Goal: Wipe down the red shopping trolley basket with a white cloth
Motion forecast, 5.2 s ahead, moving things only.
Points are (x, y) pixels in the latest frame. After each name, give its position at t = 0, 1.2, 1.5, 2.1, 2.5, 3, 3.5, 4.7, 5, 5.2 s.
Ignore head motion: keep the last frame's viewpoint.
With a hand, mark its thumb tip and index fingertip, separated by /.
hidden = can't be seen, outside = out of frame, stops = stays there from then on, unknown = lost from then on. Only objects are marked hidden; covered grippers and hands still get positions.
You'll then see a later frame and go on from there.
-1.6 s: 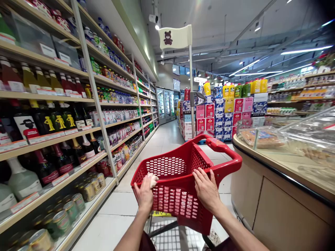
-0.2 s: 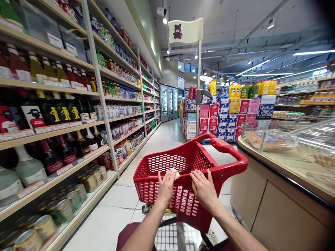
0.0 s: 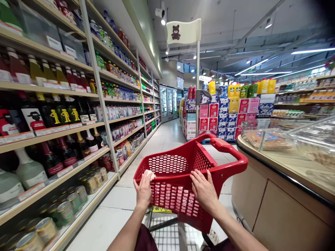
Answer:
white cloth: (150, 175) (153, 175) (174, 176) (162, 175) (169, 174) (179, 173) (184, 169) (210, 163) (244, 157) (208, 164)
left hand: (151, 184)/(158, 173) (151, 183)/(158, 173) (164, 184)/(172, 174) (165, 181)/(171, 172) (169, 180)/(175, 171) (179, 179)/(185, 171) (176, 187)/(172, 172) stops
right hand: (193, 182)/(189, 175) (191, 184)/(186, 176) (194, 183)/(188, 175) (198, 180)/(193, 172) (200, 181)/(194, 172) (208, 177)/(202, 168) (183, 175)/(180, 171) (204, 171)/(199, 170) (233, 166)/(227, 159) (215, 173)/(207, 167)

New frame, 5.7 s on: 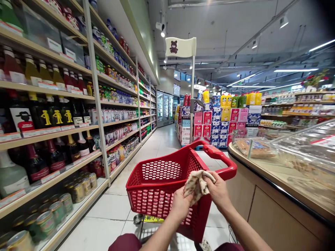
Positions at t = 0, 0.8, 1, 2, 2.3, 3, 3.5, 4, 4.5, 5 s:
white cloth: (197, 184) (204, 181) (203, 188) (159, 203) (142, 190) (143, 193) (133, 207) (139, 200) (136, 198) (138, 205)
left hand: (198, 191)/(197, 184) (169, 193)/(167, 178) (167, 198)/(166, 180) (136, 216)/(137, 195) (123, 223)/(124, 203) (143, 198)/(143, 197) (134, 205)/(133, 200) unknown
right hand: (203, 178)/(201, 175) (214, 193)/(205, 186) (212, 196)/(203, 189) (161, 209)/(153, 205) (140, 205)/(134, 199) (150, 193)/(145, 186) (140, 213)/(131, 206) (142, 201)/(140, 191) (139, 206)/(138, 190) (143, 204)/(147, 188)

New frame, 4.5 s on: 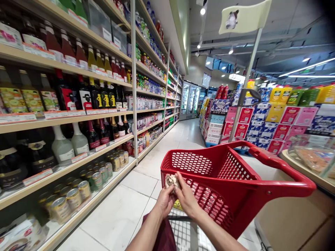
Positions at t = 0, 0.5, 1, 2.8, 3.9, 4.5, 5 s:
white cloth: (172, 182) (175, 189) (173, 187) hidden (290, 174) (267, 169) (257, 165)
red shopping trolley: (219, 183) (219, 183) (219, 183) (222, 183) (227, 182) (223, 177) (221, 172)
left hand: (175, 185)/(176, 183) (173, 198)/(175, 190) (173, 191)/(176, 193) (185, 187)/(187, 172) (195, 192)/(196, 175) (204, 194)/(206, 175) (204, 189)/(205, 173)
right hand: (175, 190)/(174, 175) (179, 189)/(181, 176) (177, 204)/(171, 194) unknown

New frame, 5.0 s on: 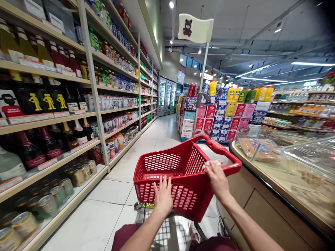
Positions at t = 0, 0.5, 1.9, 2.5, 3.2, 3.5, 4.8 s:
white cloth: (209, 165) (184, 171) (170, 170) (158, 172) (174, 170) (170, 168) (224, 154)
red shopping trolley: (181, 178) (180, 177) (181, 173) (182, 175) (184, 171) (184, 169) (179, 171)
left hand: (168, 196)/(169, 178) (169, 196)/(169, 178) (141, 192)/(143, 177) (145, 192)/(144, 175) (148, 190)/(147, 175) (153, 189)/(154, 174) (173, 187)/(174, 173)
right hand: (208, 173)/(202, 167) (193, 177)/(187, 172) (165, 177)/(162, 173) (160, 180)/(157, 174) (169, 176)/(165, 172) (170, 172)/(167, 169) (214, 163)/(210, 159)

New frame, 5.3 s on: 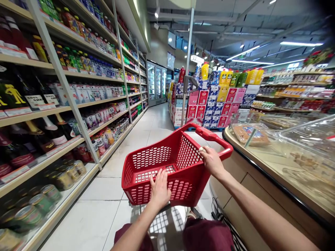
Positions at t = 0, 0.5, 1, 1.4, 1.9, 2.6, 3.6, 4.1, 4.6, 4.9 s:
white cloth: (202, 150) (196, 148) (203, 156) (197, 162) (190, 172) hidden (185, 175) (186, 181) (171, 150) (162, 156)
red shopping trolley: (170, 171) (172, 172) (174, 173) (176, 173) (176, 172) (183, 184) stops
red hinged lattice trolley flap: (188, 153) (188, 153) (188, 153) (188, 153) (188, 153) (195, 160) (174, 164) (177, 168) (175, 167) (174, 164)
left hand: (166, 189)/(167, 173) (169, 189)/(169, 174) (165, 191)/(166, 174) (160, 193)/(160, 175) (164, 178)/(163, 166) (189, 168)/(187, 164) (165, 164)/(167, 157) (162, 172)/(161, 167) (147, 167)/(150, 168) (154, 172)/(148, 161)
right hand: (207, 154)/(202, 152) (198, 148)/(197, 150) (195, 165)/(190, 162) (193, 175)/(186, 167) (197, 175)/(189, 170) unknown

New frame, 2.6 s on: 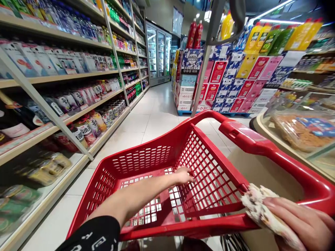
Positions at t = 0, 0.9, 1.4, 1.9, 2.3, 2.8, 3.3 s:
white cloth: hidden outside outside (162, 180) (147, 181) (145, 210) (158, 195)
red hinged lattice trolley flap: (207, 174) (165, 242) (174, 241) outside outside outside outside
left hand: (196, 183)/(192, 172) (150, 200)/(158, 179) (146, 209)/(148, 192) (111, 210)/(125, 200) (124, 225)/(120, 188) outside/(130, 216) (137, 234)/(126, 227)

